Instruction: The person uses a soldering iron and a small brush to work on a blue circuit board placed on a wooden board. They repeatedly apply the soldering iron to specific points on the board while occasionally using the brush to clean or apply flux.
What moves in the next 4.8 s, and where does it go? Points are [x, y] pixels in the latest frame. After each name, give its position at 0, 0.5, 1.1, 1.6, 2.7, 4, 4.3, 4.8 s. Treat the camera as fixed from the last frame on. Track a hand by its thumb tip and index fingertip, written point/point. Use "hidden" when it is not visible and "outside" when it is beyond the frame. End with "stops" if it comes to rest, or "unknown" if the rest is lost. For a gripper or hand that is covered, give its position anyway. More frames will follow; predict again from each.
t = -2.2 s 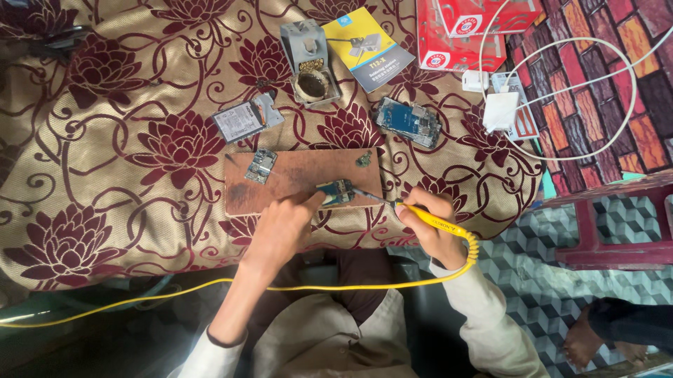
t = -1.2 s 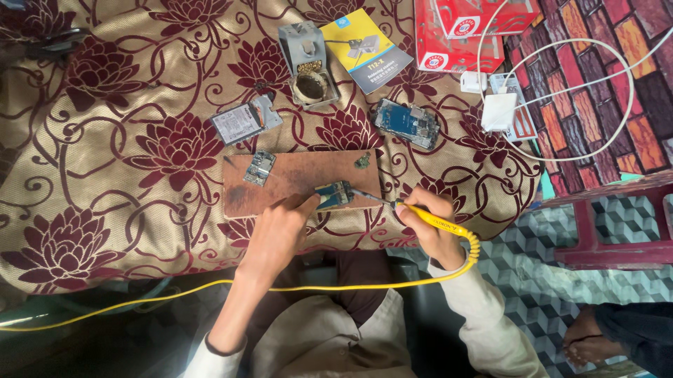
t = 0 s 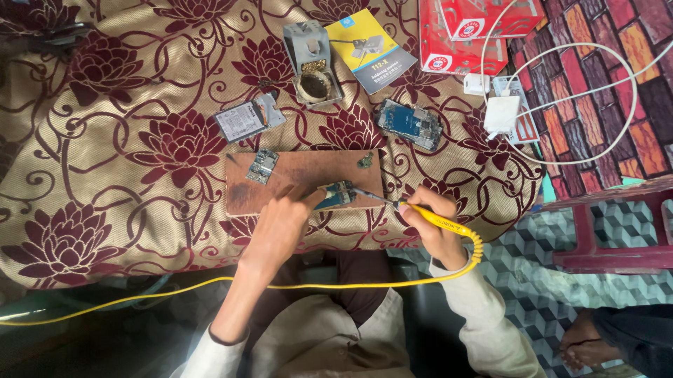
yellow soldering iron: [421, 211] [421, 211] [423, 209] [423, 210] [423, 206] [423, 195] stops
right hand: [404, 207]/[415, 212] [404, 206]/[414, 212] [406, 206]/[416, 211] [407, 206]/[418, 213] [411, 203]/[421, 211] [426, 188]/[438, 197] [425, 188]/[437, 195] [425, 188]/[433, 193]

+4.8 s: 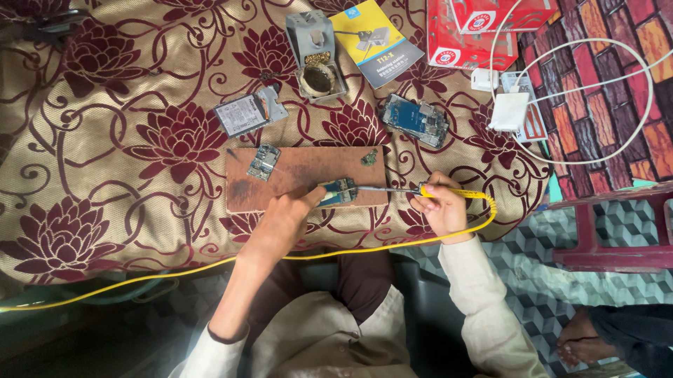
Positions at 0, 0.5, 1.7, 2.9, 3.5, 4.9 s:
yellow soldering iron: [425, 192] [426, 191] [423, 202] [382, 236] [384, 231] [391, 225]
left hand: [297, 218]/[321, 187] [300, 217]/[321, 187] [291, 218]/[314, 187] [303, 221]/[322, 198] [297, 215]/[321, 190] [278, 210]/[304, 187]
right hand: [429, 186]/[438, 191] [430, 185]/[442, 192] [423, 201]/[425, 203] [373, 232]/[380, 231] [377, 230]/[385, 230] [381, 224]/[390, 228]

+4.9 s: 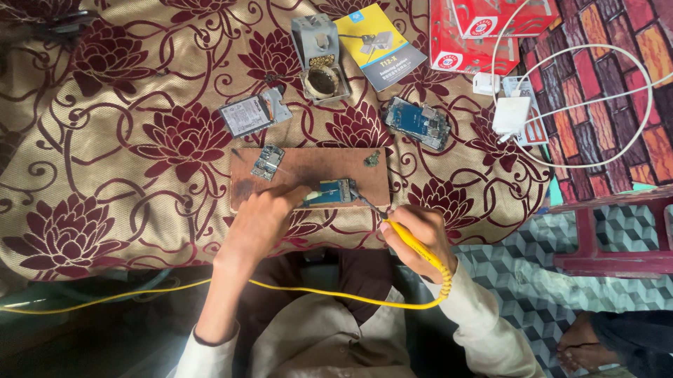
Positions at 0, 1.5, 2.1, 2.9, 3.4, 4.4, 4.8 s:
yellow soldering iron: [395, 226] [405, 220] [407, 218] [413, 216] stops
right hand: [385, 225]/[394, 229] [390, 217]/[399, 219] [392, 216]/[403, 219] [397, 215]/[407, 219] stops

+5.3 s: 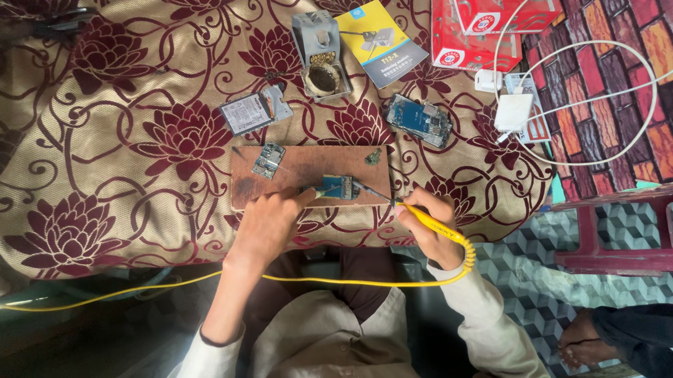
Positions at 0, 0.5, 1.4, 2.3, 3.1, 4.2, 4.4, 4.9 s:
yellow soldering iron: [412, 211] [415, 211] [418, 208] [420, 208] [421, 208] [417, 209] [423, 214] [413, 226]
right hand: [399, 209]/[409, 212] [401, 209]/[410, 212] [404, 211]/[407, 213] [405, 208]/[412, 209] [405, 207]/[412, 210] [402, 207]/[412, 210] [409, 211]/[417, 215] [401, 226]/[408, 227]

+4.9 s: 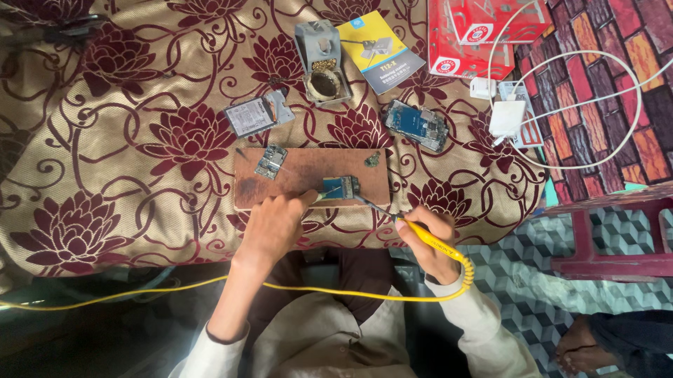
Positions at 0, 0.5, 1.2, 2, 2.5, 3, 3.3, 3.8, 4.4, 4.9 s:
right hand: [400, 226]/[407, 227] [401, 230]/[405, 227] [403, 226]/[407, 226] [403, 224]/[408, 226] [407, 225]/[411, 228] [408, 223]/[411, 227] [408, 221]/[414, 225] [412, 216]/[418, 218] [399, 215]/[406, 214] [398, 214]/[405, 215]

